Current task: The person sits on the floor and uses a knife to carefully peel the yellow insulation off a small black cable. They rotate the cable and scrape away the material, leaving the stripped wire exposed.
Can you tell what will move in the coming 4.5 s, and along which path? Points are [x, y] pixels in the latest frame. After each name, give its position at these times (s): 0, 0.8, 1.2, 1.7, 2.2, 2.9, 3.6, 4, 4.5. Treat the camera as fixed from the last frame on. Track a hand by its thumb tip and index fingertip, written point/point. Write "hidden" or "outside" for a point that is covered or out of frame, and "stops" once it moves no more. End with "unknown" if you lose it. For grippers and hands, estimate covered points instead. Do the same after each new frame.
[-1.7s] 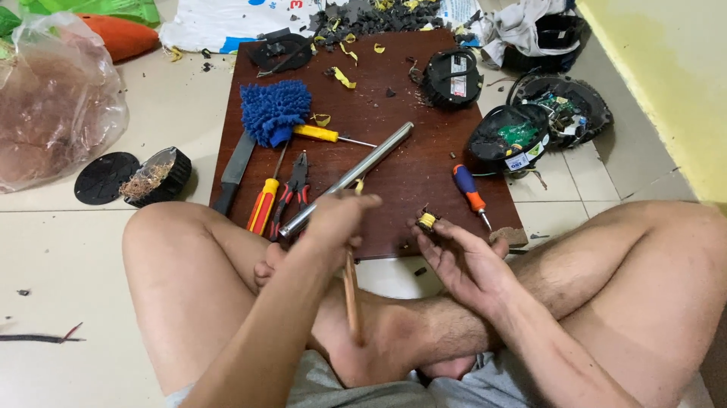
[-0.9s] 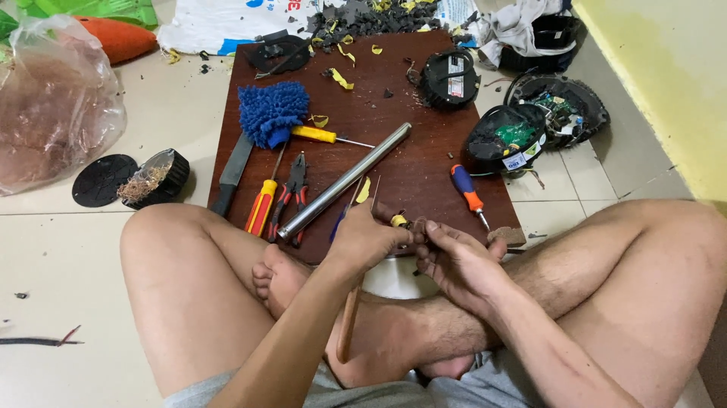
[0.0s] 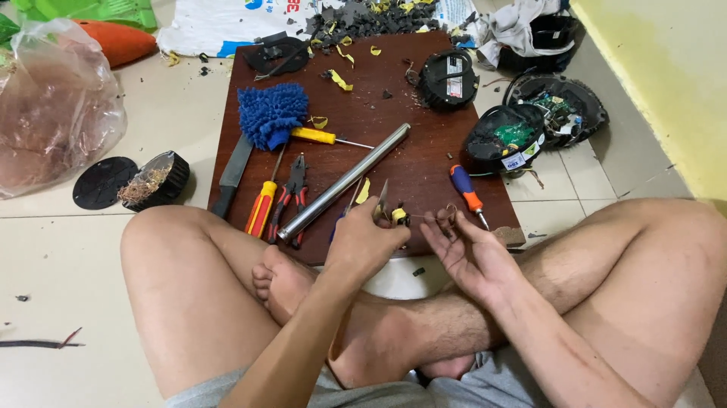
wooden-handled knife: [358, 266] [351, 249] [350, 252] [380, 269] [378, 247] [393, 242] stops
small black coil with yellow tape: [399, 215] [381, 255] [413, 255] [415, 209] [421, 209] [421, 204] [427, 234] stops
thin copper wire strand: [446, 214] [397, 224] [431, 187] [470, 138] [457, 201] [454, 197] [436, 220] [437, 214] [435, 222]
left hand: [406, 235]/[391, 230] [389, 203]/[381, 205] [384, 191]/[373, 203] [404, 221]/[385, 218] [389, 218]/[375, 206] [417, 214]/[408, 203] [425, 247]/[420, 229] stops
right hand: [463, 212]/[458, 213] [389, 232]/[395, 222] [437, 173]/[430, 189] [487, 126]/[493, 128] [454, 197]/[457, 218] [447, 194]/[443, 209] [433, 228]/[433, 236] [444, 227]/[443, 241] [429, 228]/[433, 239]

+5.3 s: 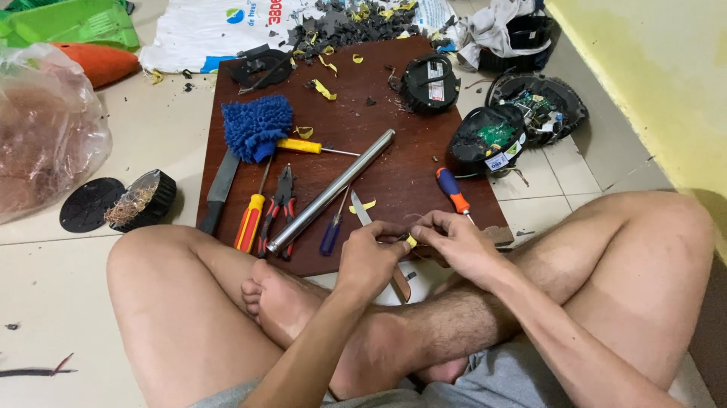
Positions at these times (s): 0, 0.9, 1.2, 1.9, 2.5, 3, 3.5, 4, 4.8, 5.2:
wooden-handled knife: [381, 247] [381, 247] [381, 247] [381, 247] [381, 247] [381, 247] [381, 247] [371, 253] [354, 250] [392, 302]
small black coil with yellow tape: [411, 241] [385, 230] [387, 205] [357, 196] [357, 196] [357, 196] [357, 196] [383, 196] [424, 214] [421, 224]
thin copper wire strand: [420, 222] [438, 211] [427, 203] [319, 233] [257, 210] [130, 182] hidden hidden hidden hidden
left hand: [407, 249]/[401, 234] [387, 239]/[381, 229] [379, 197]/[375, 211] [323, 214]/[334, 222] [244, 197]/[258, 201] [102, 178]/[130, 171] [183, 176]/[200, 166] [369, 242]/[368, 234] [363, 212]/[367, 219] [409, 254]/[412, 254]
right hand: [413, 233]/[412, 237] [443, 201]/[440, 205] [425, 202]/[422, 193] [323, 232]/[313, 226] [255, 198]/[243, 190] [329, 199]/[325, 197] [437, 204]/[436, 201] [390, 207]/[394, 192] [441, 206]/[432, 217] [439, 210]/[422, 225]

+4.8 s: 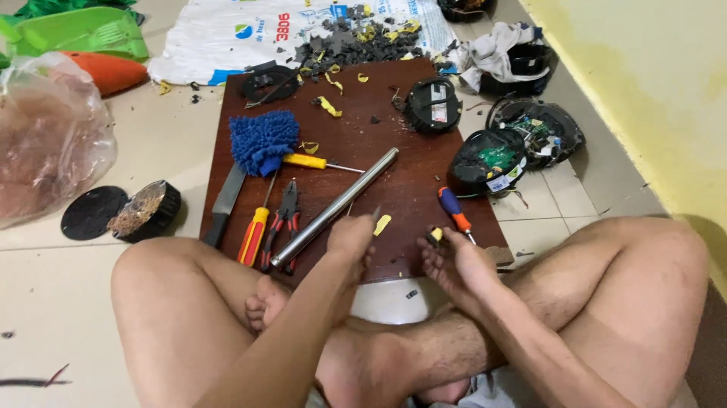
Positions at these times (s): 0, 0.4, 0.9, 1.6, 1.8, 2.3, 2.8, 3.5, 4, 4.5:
wooden-handled knife: [359, 266] [398, 325] [406, 323] [386, 331] [385, 331] [365, 317] [359, 323] [362, 327] [368, 332] [365, 336]
small black coil with yellow tape: [436, 236] [434, 246] [439, 247] [434, 251] [434, 255] [428, 257] stops
left hand: [369, 228]/[372, 235] [417, 273]/[419, 272] [425, 268]/[431, 281] [419, 247]/[429, 284] [413, 251]/[425, 285] [417, 268]/[406, 280] [414, 279]/[404, 284] [415, 277]/[409, 287] [425, 274]/[415, 290] [420, 278]/[413, 294]
right hand: [448, 225]/[438, 235] [447, 230]/[429, 244] [453, 229]/[433, 239] [443, 228]/[459, 245] [443, 230]/[426, 241] [440, 229]/[413, 251] [425, 234]/[418, 253] [443, 239]/[418, 257] [445, 243]/[427, 255] [437, 238]/[419, 258]

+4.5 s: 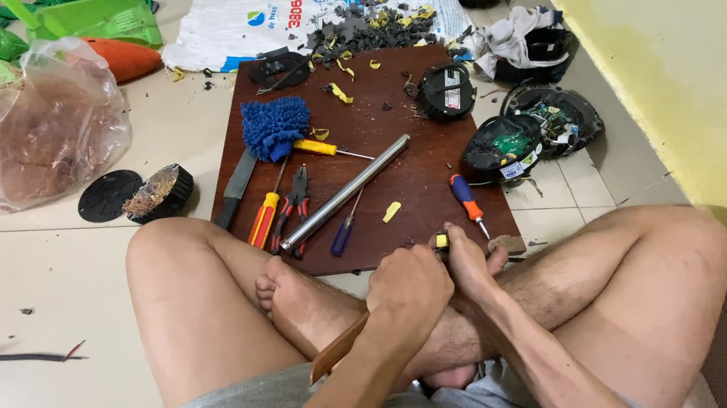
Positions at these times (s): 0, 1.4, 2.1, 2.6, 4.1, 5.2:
wooden-handled knife: [373, 313] [365, 314] [396, 319] [410, 317] [397, 304] [407, 318]
small black coil with yellow tape: [441, 241] [439, 246] [445, 243] [444, 248] [440, 257] [443, 249]
left hand: [428, 260]/[421, 277] [427, 259]/[410, 275] [433, 254]/[441, 275] [432, 268]/[431, 281] [423, 242]/[430, 259] [429, 268]/[428, 277]
right hand: [446, 223]/[428, 244] [439, 227]/[420, 253] [455, 226]/[433, 235] [455, 226]/[437, 239] [437, 236]/[432, 254] [452, 231]/[433, 242]

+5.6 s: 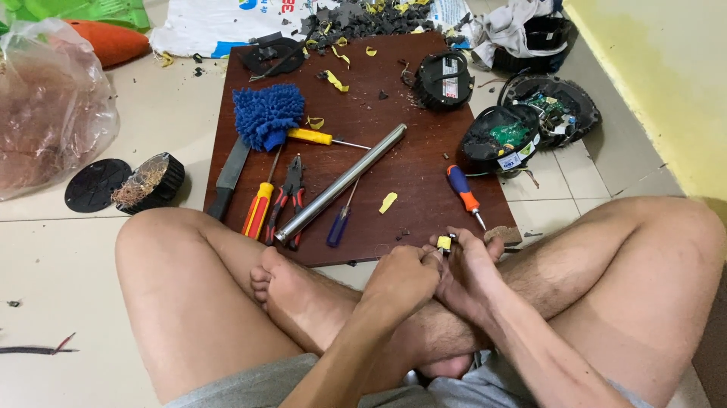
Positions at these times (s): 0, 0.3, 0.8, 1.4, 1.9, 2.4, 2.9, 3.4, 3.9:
wooden-handled knife: [407, 312] [407, 311] [372, 319] [381, 323] [410, 327] [410, 321] [359, 276] [354, 284] [353, 287]
left hand: [432, 261]/[431, 271] [430, 260]/[429, 271] [434, 260]/[426, 274] [430, 259]/[427, 275] [430, 241]/[439, 261] [424, 245]/[422, 250] [430, 247]/[436, 237] [426, 263]/[439, 249] [420, 264]/[436, 243]
right hand: [453, 227]/[436, 237] [451, 225]/[434, 237] [448, 231]/[438, 240] [437, 228]/[431, 242] [445, 224]/[436, 236] [439, 228]/[467, 231] [451, 236]/[442, 242] stops

